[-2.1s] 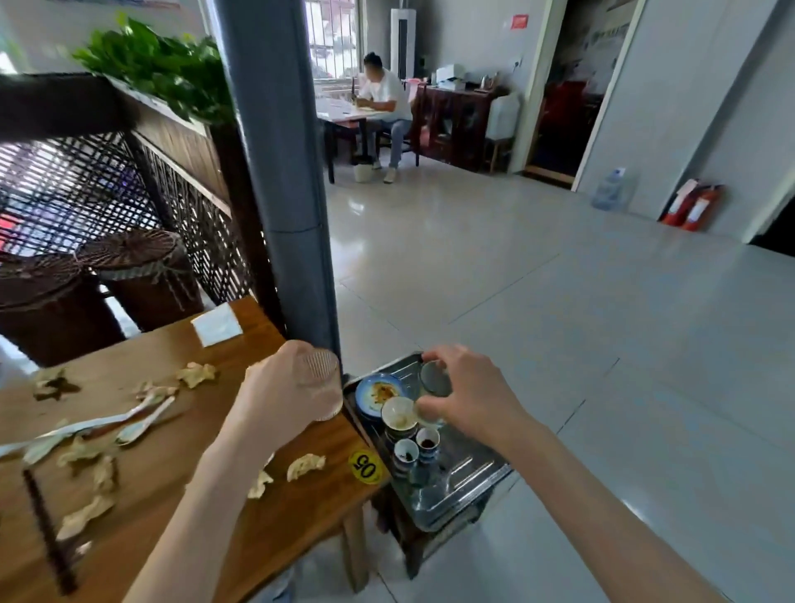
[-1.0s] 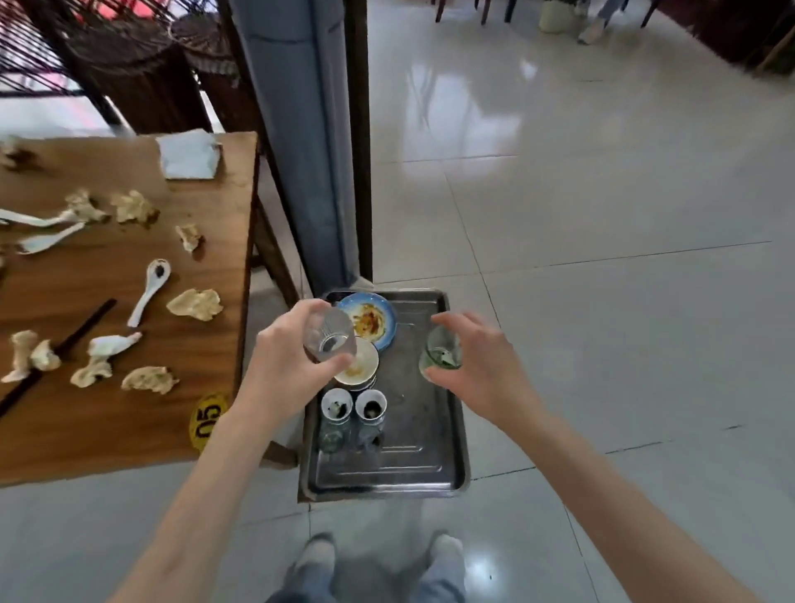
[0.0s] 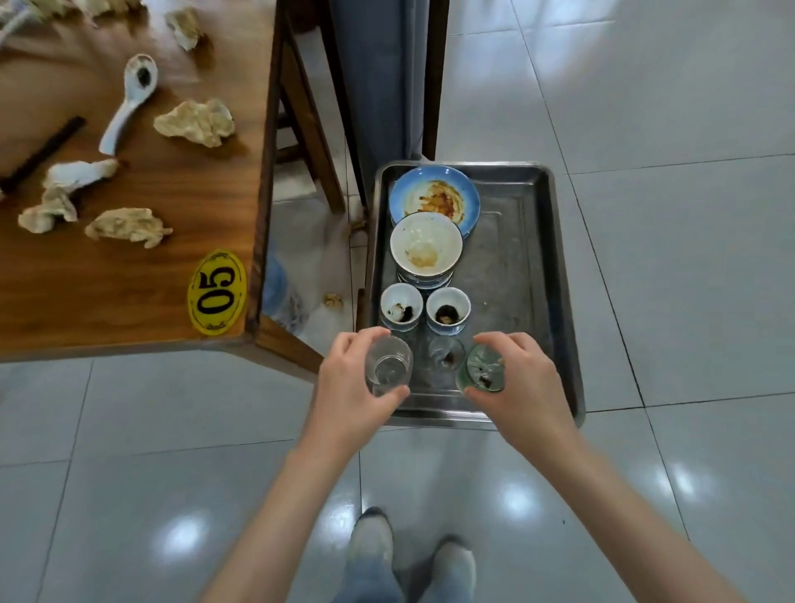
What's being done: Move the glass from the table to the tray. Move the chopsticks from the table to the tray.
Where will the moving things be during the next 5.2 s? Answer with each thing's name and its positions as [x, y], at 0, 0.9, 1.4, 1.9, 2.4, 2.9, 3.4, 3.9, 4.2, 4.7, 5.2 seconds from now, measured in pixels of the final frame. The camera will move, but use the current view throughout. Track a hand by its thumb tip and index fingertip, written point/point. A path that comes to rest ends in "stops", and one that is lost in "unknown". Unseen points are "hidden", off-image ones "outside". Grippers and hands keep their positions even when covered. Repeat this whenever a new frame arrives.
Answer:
clear drinking glass: [388, 364] [394, 390] stops
green drinking glass: [483, 369] [451, 393] [442, 390] stops
pair of black chopsticks: [37, 158] [37, 158] [37, 158] [37, 158] [37, 158] [37, 158] [37, 158] [37, 158] [37, 158] [37, 158] [7, 194]
left hand: [408, 389]/[391, 332] [408, 409]/[393, 364] [411, 407]/[389, 362] [401, 407]/[385, 361] [406, 411]/[388, 359] [404, 407]/[373, 336] [322, 395]/[208, 251] outside outside outside outside
right hand: [465, 387]/[470, 339] [438, 410]/[451, 378] [428, 406]/[445, 370] [419, 409]/[443, 370] [421, 411]/[445, 371] [432, 396]/[460, 333] [388, 357]/[415, 231] outside outside outside outside/[3, 33]

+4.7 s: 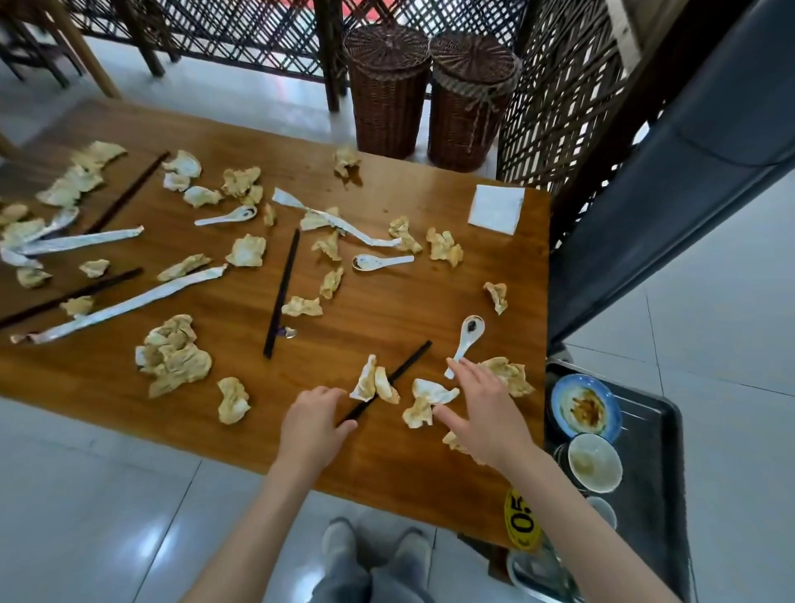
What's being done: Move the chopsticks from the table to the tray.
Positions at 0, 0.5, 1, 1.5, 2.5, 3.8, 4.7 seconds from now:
pair of black chopsticks: [383, 383] [384, 383] [383, 385] [330, 329] [194, 253] [99, 269] [89, 296]
pair of black chopsticks: [282, 292] [282, 292] [282, 292] [282, 292] [282, 292] [227, 296] [187, 296]
left hand: [359, 413]/[348, 382] [358, 414]/[354, 404] [355, 412]/[350, 412] [300, 365]/[305, 367] [157, 283]/[165, 276] [46, 290]/[59, 279] [54, 309]/[58, 297]
right hand: [430, 399]/[448, 351] [449, 386]/[465, 342] [451, 386]/[465, 343] [405, 337]/[420, 300] [281, 275]/[294, 270] [232, 248]/[244, 249] [194, 244]/[211, 244]

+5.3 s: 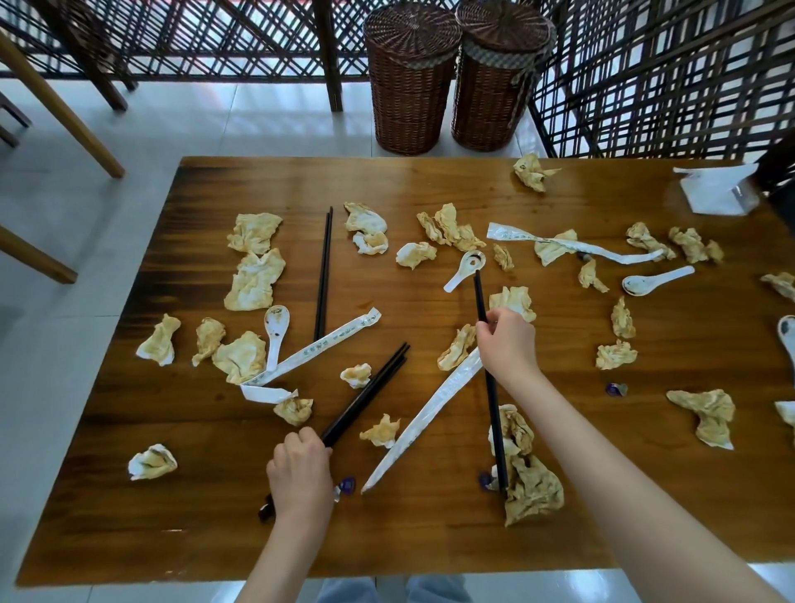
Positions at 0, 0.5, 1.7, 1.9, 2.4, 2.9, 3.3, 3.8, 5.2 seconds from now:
pair of black chopsticks: [348, 414] [346, 398] [251, 252] [255, 245] [258, 243] [293, 225] [394, 243] [659, 395] outside
pair of black chopsticks: [489, 379] [492, 375] [337, 285] [333, 288] [334, 286] [346, 263] [420, 283] [668, 402] outside
pair of black chopsticks: [340, 428] [340, 411] [249, 248] [252, 240] [255, 238] [290, 221] [395, 242] [669, 401] outside
pair of black chopsticks: [324, 274] [324, 274] [324, 274] [326, 280] [325, 279] [336, 257] [410, 276] [683, 406] outside
left hand: [330, 438]/[318, 433] [327, 431]/[316, 421] [234, 290]/[241, 287] [241, 284]/[244, 280] [245, 280]/[249, 277] [275, 264]/[286, 266] [365, 290]/[376, 300] [639, 411]/[630, 407] outside
right hand: [481, 319]/[486, 309] [482, 312]/[484, 303] [338, 237]/[339, 242] [320, 237]/[332, 239] [334, 237]/[332, 242] [352, 213]/[348, 213] [438, 224]/[430, 225] [721, 335]/[707, 324] outside

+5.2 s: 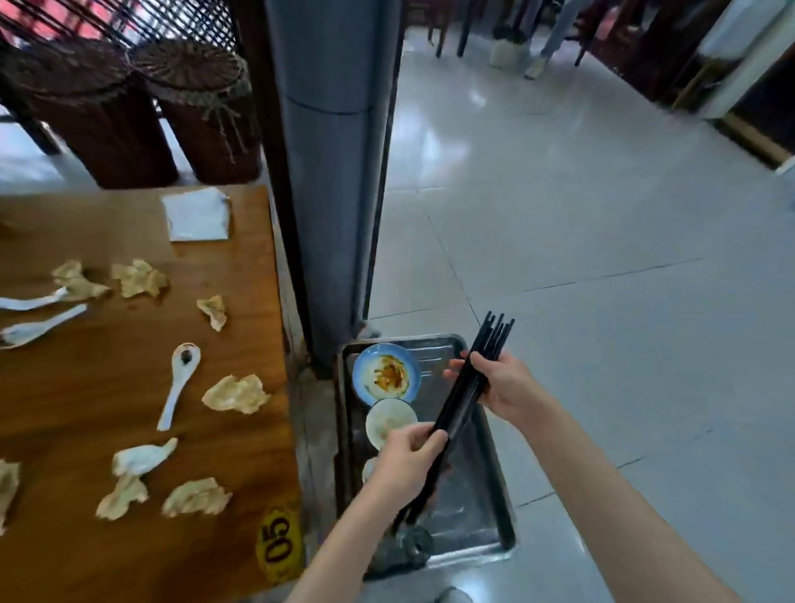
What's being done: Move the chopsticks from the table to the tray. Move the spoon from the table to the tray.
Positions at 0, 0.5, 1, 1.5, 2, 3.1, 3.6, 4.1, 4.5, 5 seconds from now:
pair of black chopsticks: [450, 420] [483, 431] [471, 457] [448, 459] [436, 454] stops
pair of black chopsticks: [457, 420] [490, 429] [476, 455] [452, 458] [439, 453] stops
pair of black chopsticks: [452, 420] [485, 430] [472, 456] [449, 459] [436, 454] stops
pair of black chopsticks: [455, 420] [489, 429] [475, 455] [450, 458] [438, 453] stops
left hand: [444, 432]/[451, 448] [485, 448]/[496, 460] [478, 477]/[487, 482] [452, 484]/[457, 484] [446, 494]/[439, 473] [444, 501]/[429, 466] [443, 499]/[429, 463] [447, 498]/[430, 463] [448, 498]/[431, 464] [463, 475]/[451, 449]
right hand: [467, 356]/[462, 357] [483, 377]/[483, 379] [464, 410]/[462, 413] [440, 425]/[436, 426] [430, 438]/[431, 434] [444, 441]/[445, 439] [442, 447]/[442, 442] [440, 444]/[442, 441] [442, 446]/[443, 444] [459, 410]/[466, 411]

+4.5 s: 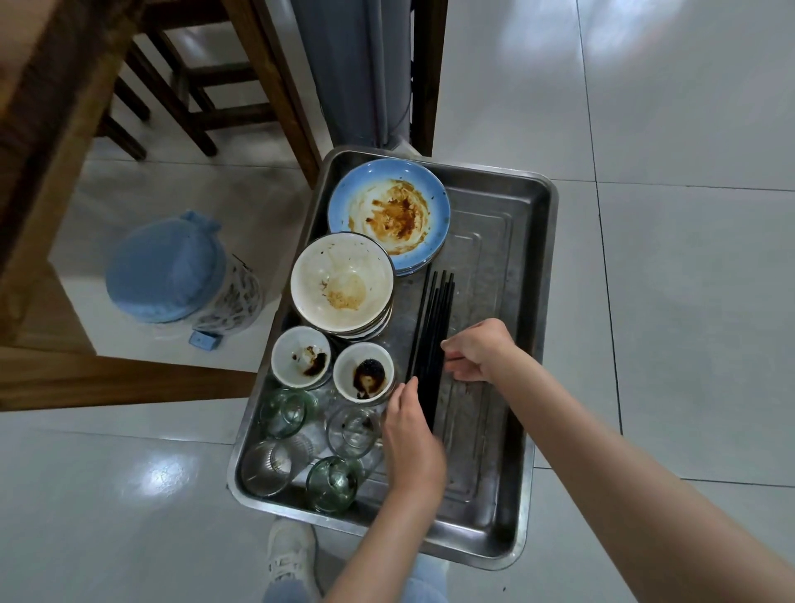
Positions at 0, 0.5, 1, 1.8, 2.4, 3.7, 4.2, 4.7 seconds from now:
left hand: [412, 429]/[409, 370] [428, 410]/[431, 355] unknown
right hand: [441, 350]/[444, 347] [479, 293]/[491, 299] unknown

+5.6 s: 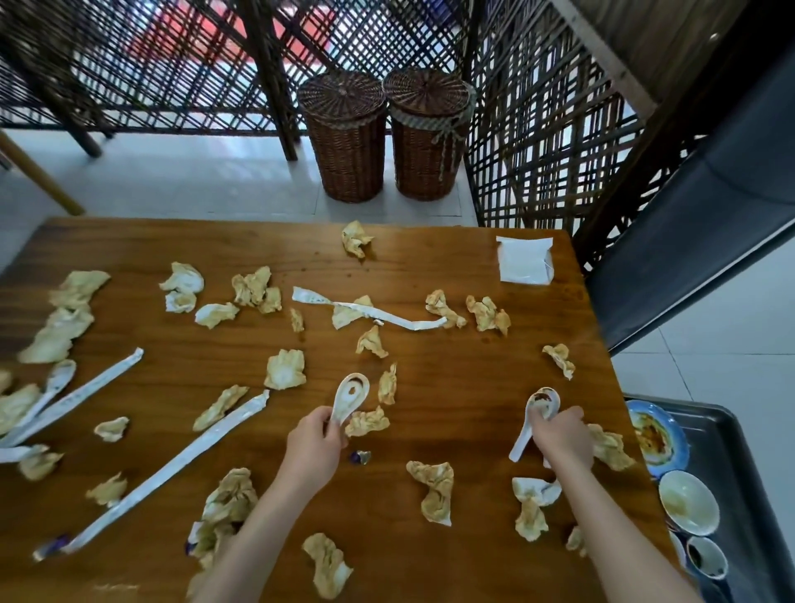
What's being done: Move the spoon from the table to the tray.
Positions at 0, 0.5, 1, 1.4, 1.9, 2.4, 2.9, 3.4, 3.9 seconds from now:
white ceramic soup spoon: [348, 399] [336, 409] [341, 403] [308, 403] [177, 408] [78, 411] [74, 407] [13, 404] outside
white ceramic soup spoon: [542, 408] [538, 431] [499, 407] [414, 393] [211, 429] [87, 434] [63, 412] [1, 406] outside
white ceramic soup spoon: [532, 423] [522, 424] [487, 398] [407, 383] [222, 417] [110, 427] [88, 409] [29, 404] outside
left hand: [337, 413]/[347, 414] [325, 423]/[339, 424] [332, 418]/[344, 417] [296, 421]/[305, 431] [161, 428]/[167, 453] [44, 433]/[35, 463] [40, 426]/[40, 426] outside outside
right hand: [535, 405]/[563, 421] [539, 400]/[541, 399] [506, 376]/[506, 369] [426, 363]/[427, 355] [234, 388]/[242, 378] [125, 396]/[126, 392] [98, 380]/[111, 379] [32, 377]/[46, 382] outside/[5, 373]

